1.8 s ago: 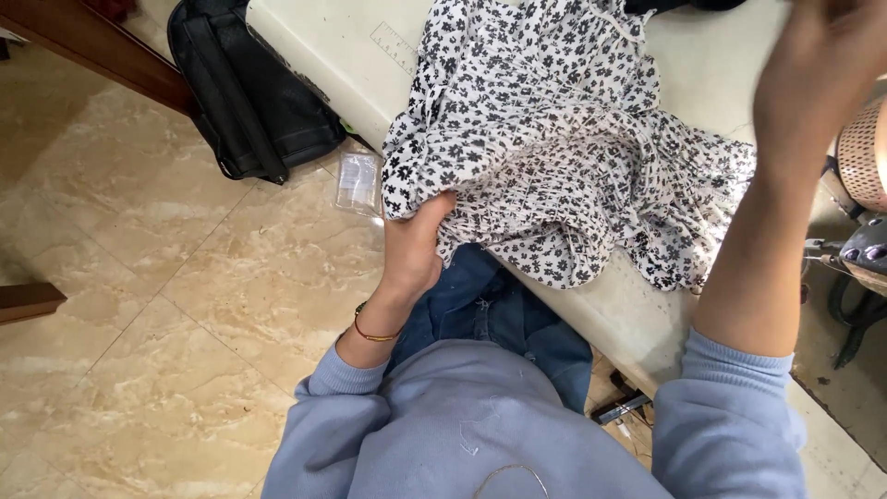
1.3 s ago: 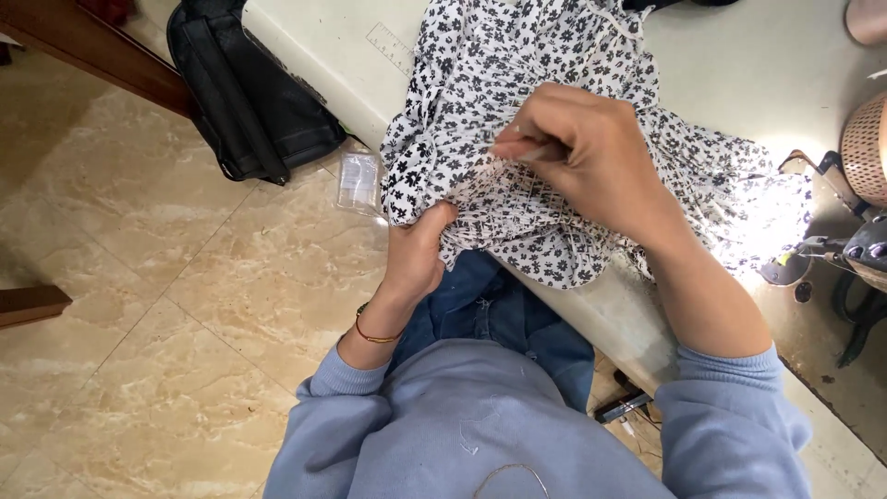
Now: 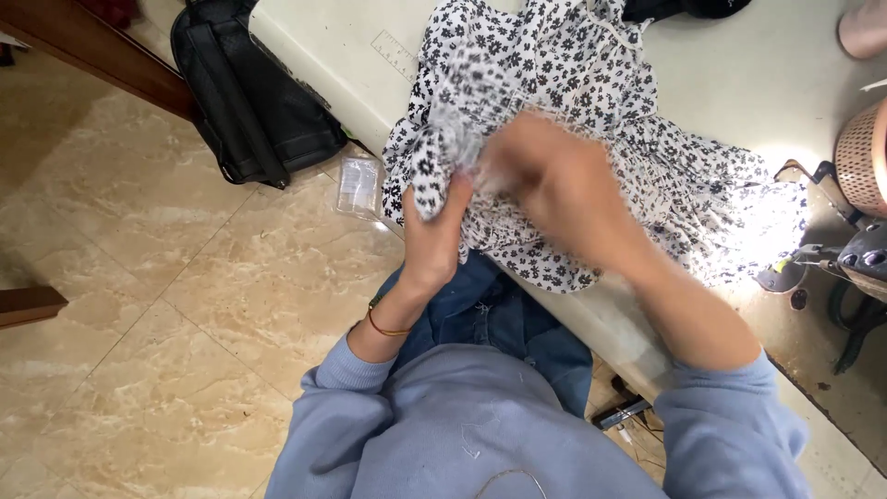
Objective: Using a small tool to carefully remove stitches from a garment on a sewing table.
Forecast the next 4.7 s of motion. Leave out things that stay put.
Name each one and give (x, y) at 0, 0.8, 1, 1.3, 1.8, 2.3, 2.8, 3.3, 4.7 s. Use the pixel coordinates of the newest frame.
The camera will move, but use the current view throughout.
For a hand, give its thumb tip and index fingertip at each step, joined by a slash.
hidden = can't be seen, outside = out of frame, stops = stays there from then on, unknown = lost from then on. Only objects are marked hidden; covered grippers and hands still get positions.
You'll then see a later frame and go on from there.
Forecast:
small metal thread snips: hidden (546, 123) (533, 145) (538, 145) (519, 162) (509, 172) (543, 131) (516, 153) (550, 147)
left hand: (468, 191)/(445, 167) (460, 177)/(466, 170) (459, 172)/(463, 167) (474, 168)/(444, 148) (472, 180)/(449, 168) (462, 166)/(402, 184) (460, 168)/(407, 181) (452, 169)/(398, 190) (477, 181)/(411, 185)
right hand: (544, 137)/(513, 129) (503, 128)/(498, 109) (495, 146)/(497, 136) (495, 148)/(504, 145) (503, 139)/(501, 149) (469, 175)/(486, 146) (526, 119)/(525, 119) (513, 167)/(481, 144) (510, 145)/(511, 150)

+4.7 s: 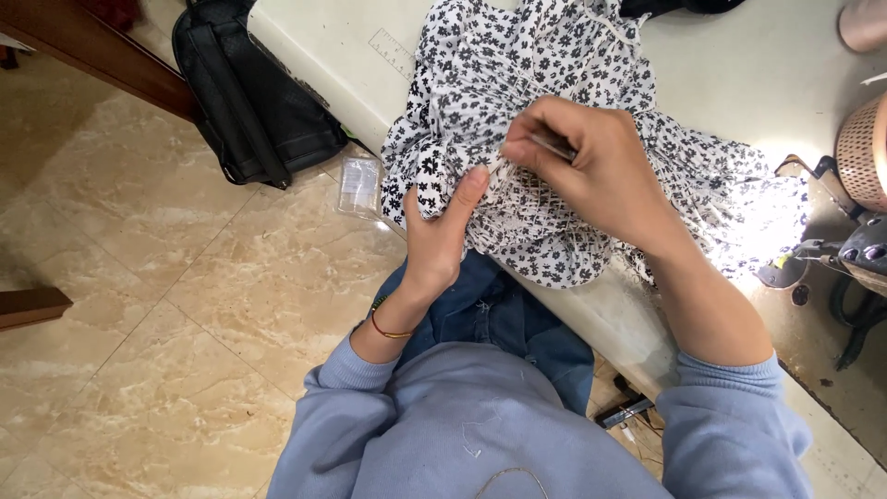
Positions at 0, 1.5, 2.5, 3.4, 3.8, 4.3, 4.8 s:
small metal thread snips: (552, 147) (551, 110) hidden hidden (606, 95) (618, 77) (529, 166)
left hand: (478, 182)/(413, 185) (467, 193)/(434, 181) (455, 182)/(462, 168) (452, 174)/(444, 163) (493, 206)/(485, 176) (470, 178)/(415, 185) (476, 176)/(473, 152)
right hand: (511, 145)/(512, 150) (526, 106)/(526, 95) (752, 0)/(754, 14) unknown

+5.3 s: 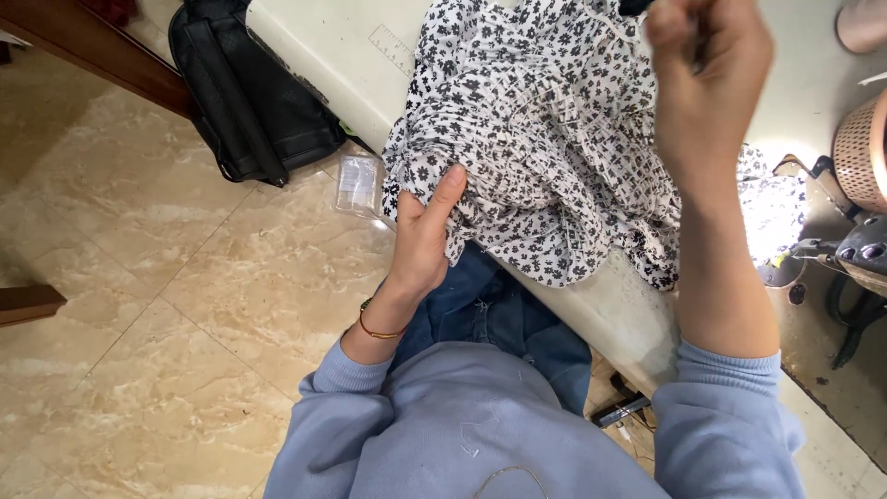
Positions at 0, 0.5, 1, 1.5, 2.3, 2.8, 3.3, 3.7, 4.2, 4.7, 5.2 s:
small metal thread snips: (700, 44) (528, 175) (600, 96) (540, 153) (518, 154) (519, 124) (533, 160) (619, 81) (585, 113) (532, 162) (520, 168)
left hand: (458, 180)/(411, 213) (457, 180)/(417, 212) (460, 181)/(420, 217) (450, 174)/(445, 171) (458, 177)/(441, 141) (489, 194)/(479, 170) (481, 189)/(475, 167) (484, 192)/(477, 163) (495, 191)/(489, 168) (482, 185)/(477, 163) (478, 178)/(462, 140)
right hand: (653, 8)/(658, 38) (492, 161)/(487, 167) (556, 75)/(564, 92) (534, 153)/(498, 132) (517, 164)/(480, 148) (522, 131)/(509, 149) (491, 175)/(488, 162) (561, 84)/(569, 109) (539, 107)/(549, 132) (536, 167)/(494, 148) (525, 179)/(490, 161)

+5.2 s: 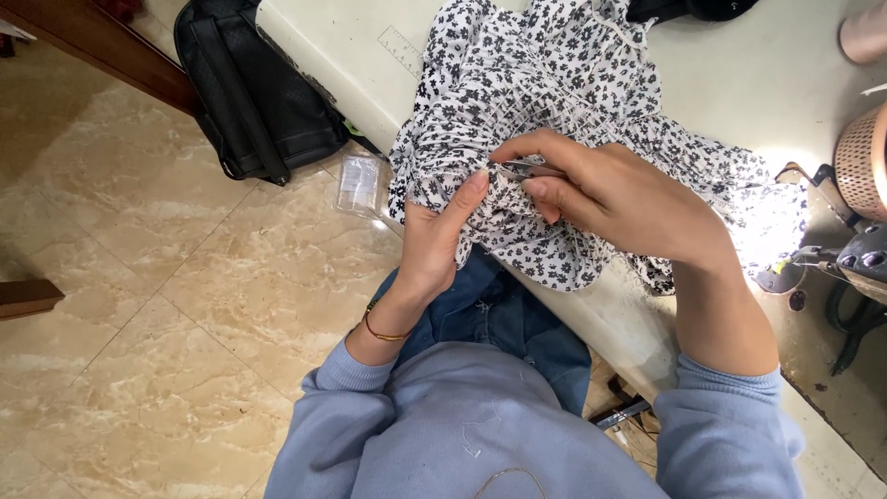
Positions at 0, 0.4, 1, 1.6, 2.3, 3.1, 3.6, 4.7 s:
small metal thread snips: (527, 171) (527, 167) (521, 162) (519, 151) (507, 162) (540, 159) (633, 85) (518, 170)
left hand: (484, 180)/(469, 142) (483, 181)/(471, 145) (498, 183)/(498, 167) (486, 174)/(483, 151) (478, 173)/(482, 166) (491, 189)/(489, 169) (483, 191)/(479, 170) (465, 180)/(453, 145)
right hand: (531, 181)/(497, 163) (534, 181)/(496, 161) (516, 174)/(507, 174) (510, 164)/(485, 147) (506, 181)/(487, 163) (498, 181)/(496, 163) (581, 86)/(579, 75) (517, 185)/(488, 160)

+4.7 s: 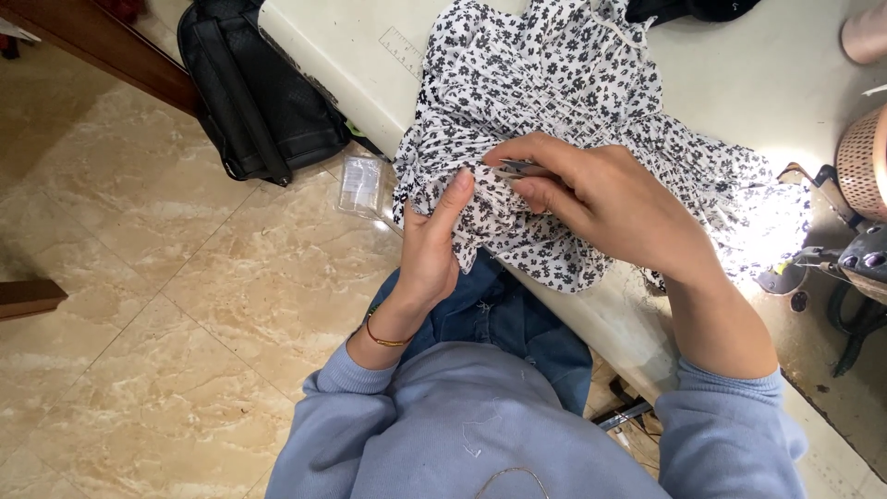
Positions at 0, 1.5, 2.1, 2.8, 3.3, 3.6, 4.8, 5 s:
small metal thread snips: (518, 169) hidden (581, 126) (530, 173) (527, 173) (525, 151) (539, 174) (546, 151)
left hand: (466, 180)/(454, 145) (485, 206)/(475, 183) (494, 197)/(481, 157) (475, 194)/(462, 164) (485, 192)/(469, 157) (516, 210)/(513, 191) (463, 176)/(469, 164) (489, 192)/(483, 161)
right hand: (518, 185)/(489, 159) (650, 54)/(624, 82) (546, 116)/(551, 133) (531, 188)/(501, 161) (530, 190)/(504, 168) (516, 170)/(517, 171) (540, 188)/(504, 171) (519, 163)/(503, 119)

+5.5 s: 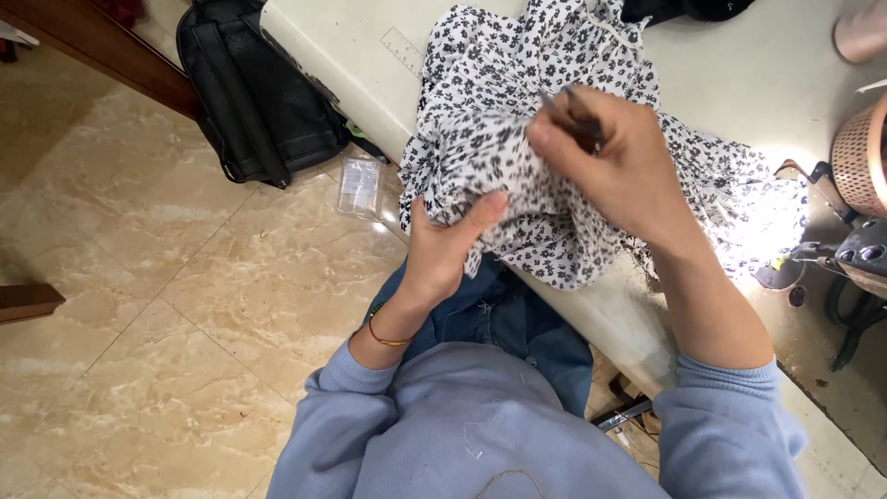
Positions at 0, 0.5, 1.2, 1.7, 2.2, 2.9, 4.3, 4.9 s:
white floral garment with black flowers: (557, 152) (523, 140) stops
small metal thread snips: (577, 119) (559, 128) (540, 137) (541, 134) (538, 133) (539, 135) (647, 53) (571, 146)
left hand: (501, 203)/(494, 174) (503, 154)/(537, 106) (497, 134)/(508, 127) (503, 142)/(510, 130) (499, 141)/(510, 131) (503, 140)/(514, 128) (508, 147)/(507, 140) (504, 143)/(502, 141)
right hand: (535, 134)/(551, 159) outside/(516, 17) (524, 153)/(543, 144) (524, 147)/(540, 147) (520, 146)/(536, 150) (524, 147)/(537, 153) (614, 71)/(648, 35) (555, 155)/(564, 152)

